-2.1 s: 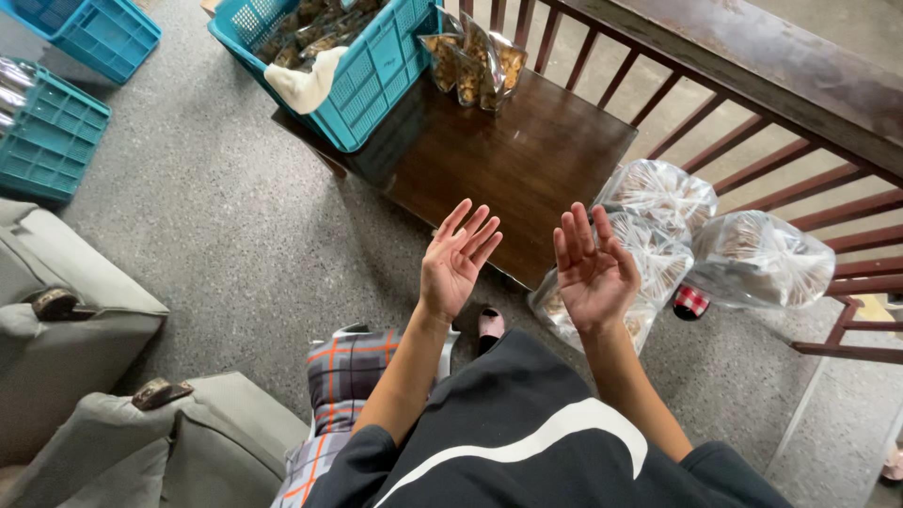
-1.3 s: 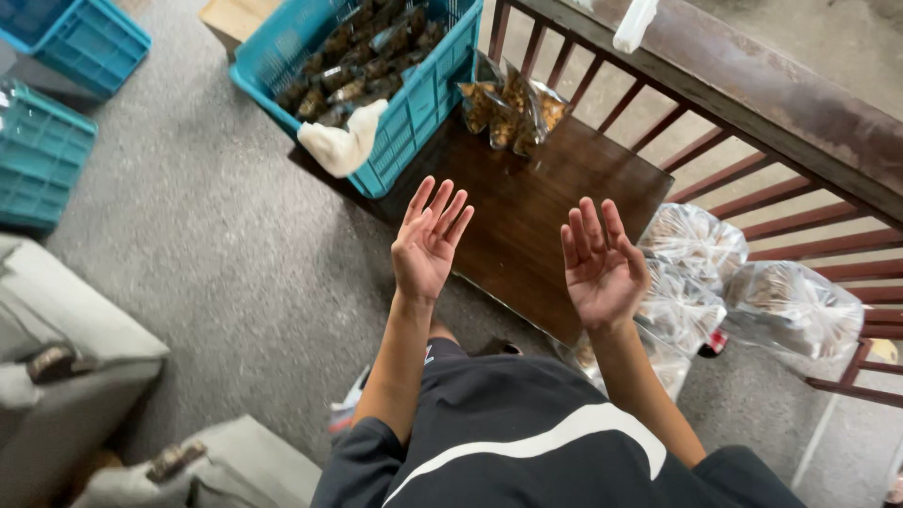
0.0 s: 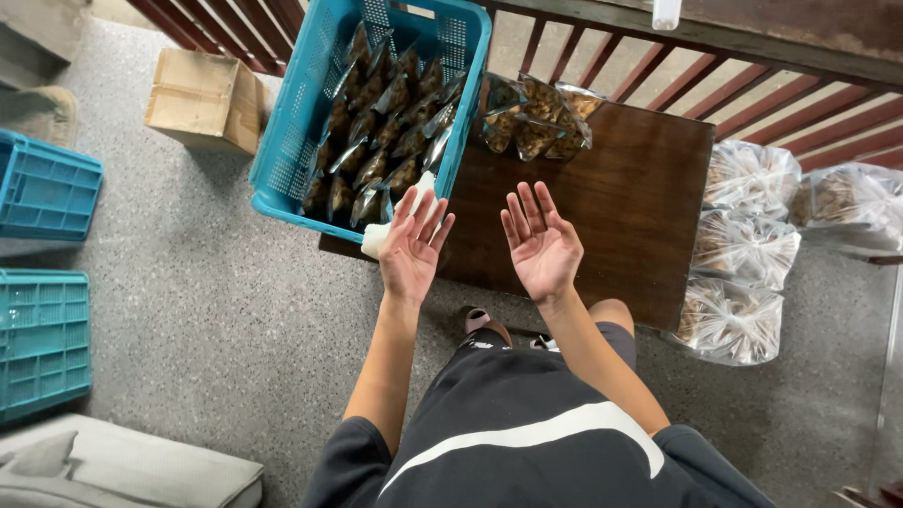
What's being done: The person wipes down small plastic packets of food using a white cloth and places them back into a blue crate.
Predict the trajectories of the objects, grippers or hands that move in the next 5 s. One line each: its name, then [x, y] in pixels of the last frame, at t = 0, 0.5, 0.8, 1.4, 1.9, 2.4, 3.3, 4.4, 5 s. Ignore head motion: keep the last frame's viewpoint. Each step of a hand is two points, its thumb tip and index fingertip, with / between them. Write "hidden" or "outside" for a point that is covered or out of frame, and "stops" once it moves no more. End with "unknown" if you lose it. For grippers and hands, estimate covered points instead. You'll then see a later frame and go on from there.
white cloth: [395, 223] [380, 204] [397, 196] [445, 174] [511, 154] [538, 147] [541, 146] [531, 195] [539, 211]
left hand: [408, 218]/[414, 187] [398, 226]/[386, 214] [401, 213]/[405, 213] [437, 194]/[438, 182] [482, 138]/[473, 146] [472, 132]/[470, 134] [414, 139]/[414, 143] [384, 171]/[382, 171] [397, 144]/[394, 145]
right hand: [554, 213]/[540, 184] [505, 196]/[497, 173] [460, 212]/[452, 190] [471, 173]/[468, 172] [539, 124]/[544, 121] [573, 98]/[568, 96] [582, 102]/[575, 91] [563, 166]/[546, 153] [552, 184]/[541, 169]

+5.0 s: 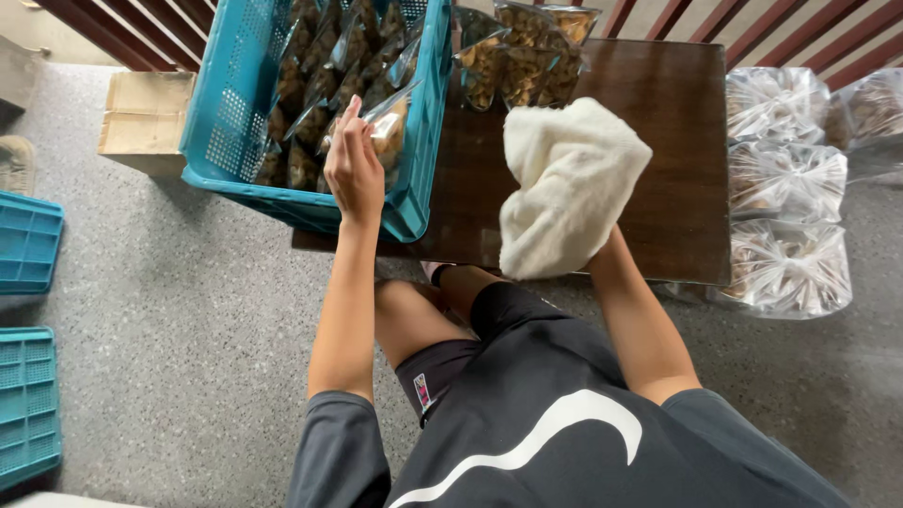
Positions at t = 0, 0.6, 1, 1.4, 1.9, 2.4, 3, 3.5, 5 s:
white cloth: [567, 183] [564, 225] [568, 252] [563, 266] [552, 248] [544, 212] [551, 178] [538, 131] [569, 202]
clear and silver snack packet: [381, 130] [483, 279] [501, 295] [496, 295] [493, 295] [505, 284] [509, 244] [517, 209] [510, 272]
left hand: [366, 122]/[362, 124] [476, 183]/[472, 184] [499, 209]/[500, 211] [500, 203]/[498, 212] [506, 212]/[503, 212] [509, 205]/[509, 203] [515, 165]/[517, 173] [513, 135]/[529, 139] [502, 193]/[516, 201]
right hand: [579, 144]/[559, 130] [545, 227]/[540, 197] [554, 242]/[550, 219] [550, 252]/[551, 227] [540, 248]/[539, 220] [547, 254]/[543, 219] [553, 183]/[550, 168] [537, 144]/[539, 119] [574, 234]/[586, 221]

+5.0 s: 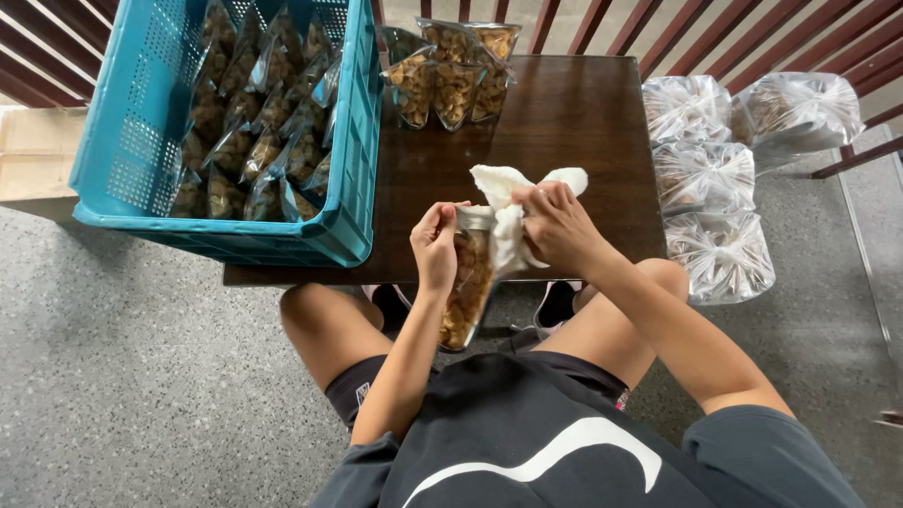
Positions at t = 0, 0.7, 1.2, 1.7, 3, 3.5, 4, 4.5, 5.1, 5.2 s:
white cloth: [516, 209] [505, 236] [519, 238] [533, 239] [504, 263] [520, 181] [511, 244] [500, 256] [488, 287] [490, 294]
clear and silver snack packet: [467, 279] [474, 305] [461, 294] [468, 287] [474, 173] [478, 179] [467, 169] [517, 170] [471, 172] [465, 175]
left hand: [451, 203]/[466, 210] [472, 246]/[480, 217] [447, 216]/[452, 214] [433, 203]/[439, 210] [486, 222]/[446, 176] [498, 242]/[478, 194] [443, 190]/[461, 167] [504, 206]/[493, 176] [457, 196]/[436, 165] [445, 198]/[431, 160]
right hand: [525, 239]/[534, 225] [493, 252]/[480, 216] [532, 237]/[529, 222] [520, 254]/[514, 240] [480, 263]/[519, 217] [501, 196]/[522, 143] [537, 238]/[531, 205] [494, 263]/[494, 219] [486, 277]/[495, 240] [491, 286]/[492, 247]

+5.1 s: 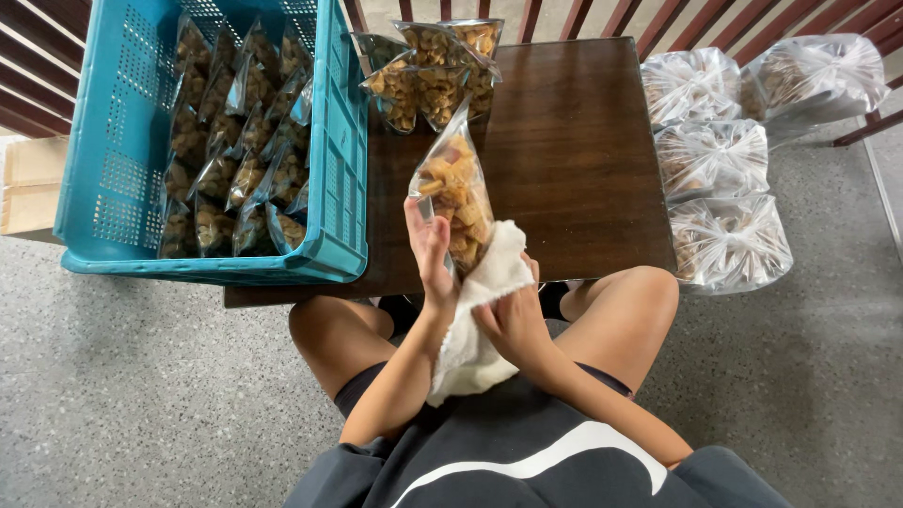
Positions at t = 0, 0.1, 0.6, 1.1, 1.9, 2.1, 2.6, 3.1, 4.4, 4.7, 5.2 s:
white cloth: [480, 313] [483, 319] [499, 261] [455, 202] [457, 231] [443, 261] [468, 298] [472, 287] [517, 289] [502, 284] [476, 286]
clear and silver snack packet: [454, 195] [447, 202] [463, 208] [403, 156] [386, 133] stops
clear and silver snack packet: hidden hidden [308, 207] [308, 207] [308, 207] [308, 207] [324, 201] [291, 180] [439, 351] [437, 353] [444, 372]
left hand: [441, 222]/[419, 188] [426, 230]/[412, 186] [441, 208]/[433, 194] [415, 140]/[387, 129] [437, 238]/[439, 221] [398, 231]/[397, 218] [322, 185]/[303, 170] [275, 187]/[271, 190] [430, 248]/[431, 260] [427, 267]/[429, 251] [421, 275]/[435, 262]
right hand: [477, 302]/[484, 264] [483, 310]/[482, 270] [476, 226]/[473, 195] [447, 177]/[445, 153] [456, 243]/[463, 228] [475, 263]/[475, 250] [446, 292]/[440, 280] [422, 301]/[424, 280] [471, 287]/[477, 261] [466, 312]/[460, 266] [437, 286]/[423, 229]

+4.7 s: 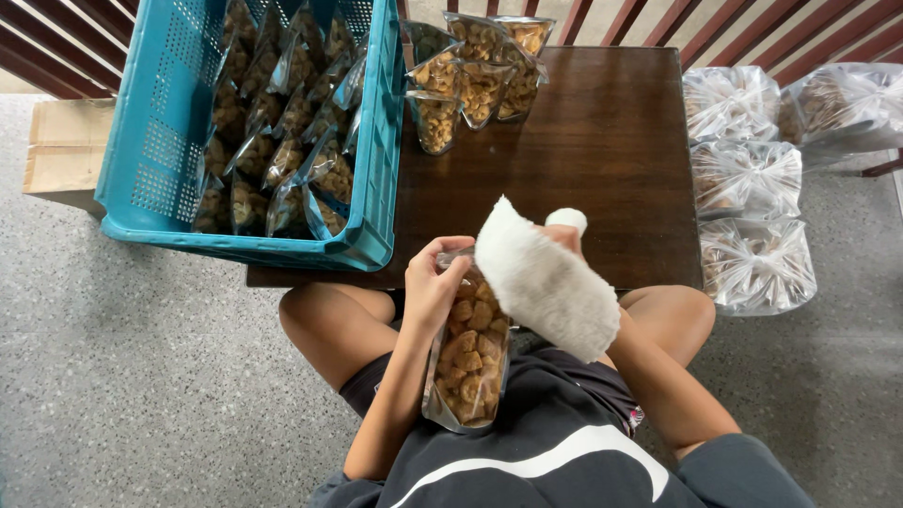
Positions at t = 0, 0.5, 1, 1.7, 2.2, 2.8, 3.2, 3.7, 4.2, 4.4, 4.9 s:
white cloth: [546, 279] [516, 280] [556, 277] [548, 278] [550, 248] [551, 254] [568, 266] [504, 225] [492, 269] [494, 279] [507, 281]
clear and silver snack packet: [470, 343] [476, 362] [478, 353] [501, 319] [499, 310] [510, 272] [509, 267] [522, 295] [429, 207] [417, 208] [458, 208]
left hand: [467, 257]/[470, 242] [461, 265]/[475, 253] [467, 257]/[482, 254] [482, 248]/[493, 234] [465, 238]/[468, 235] [482, 209]/[474, 199] [540, 272]/[510, 214] [480, 337]/[493, 240] [399, 228]/[405, 202] [357, 232]/[384, 205] [421, 210]/[426, 206]
right hand: [507, 304]/[506, 258] [476, 277]/[470, 218] [562, 262]/[548, 249] [511, 242]/[506, 230] [543, 242]/[552, 236] [539, 252]/[523, 247] [546, 265]/[550, 235] [495, 256]/[509, 176] [464, 297]/[513, 230] [478, 314]/[516, 244] [497, 303]/[514, 261]

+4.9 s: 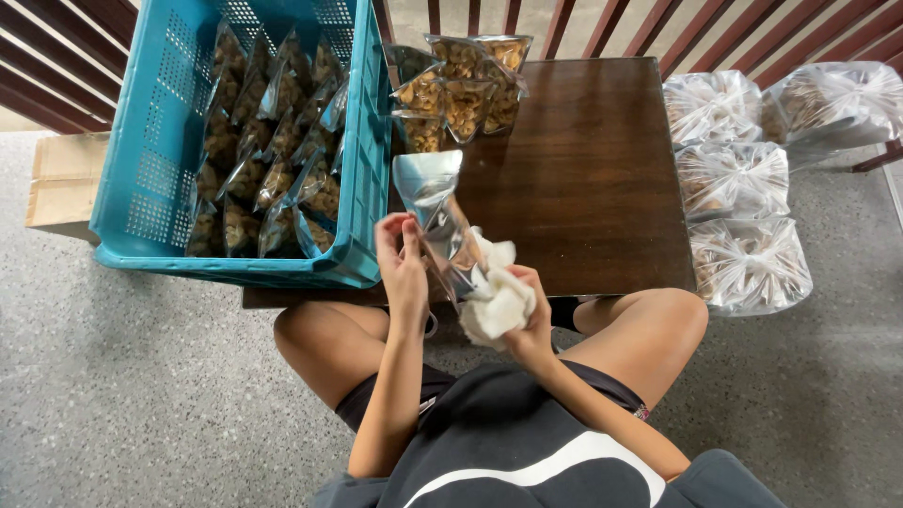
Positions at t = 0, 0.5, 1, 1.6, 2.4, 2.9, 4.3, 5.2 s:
white cloth: [495, 295] [463, 238] [452, 279] [570, 317] [499, 178] [495, 190] [413, 278] [507, 282]
clear and silver snack packet: [442, 226] [430, 235] [398, 201] [476, 285] [475, 113] [431, 106] stops
clear and silver snack packet: [319, 188] [319, 188] [319, 188] [319, 188] [319, 188] [319, 188] [319, 188] [326, 155]
left hand: [405, 229]/[412, 224] [410, 258]/[454, 227] [370, 230]/[410, 196] [480, 262]/[498, 251] [447, 209]/[451, 199] [455, 182]/[456, 167] [369, 218]/[360, 248] [310, 146]/[307, 157]
right hand: [487, 317]/[502, 274] [438, 303]/[439, 233] [460, 313]/[476, 244] [554, 244]/[538, 200] [517, 131]/[512, 117] [513, 142]/[517, 141] [368, 213]/[377, 193] [501, 263]/[487, 269]

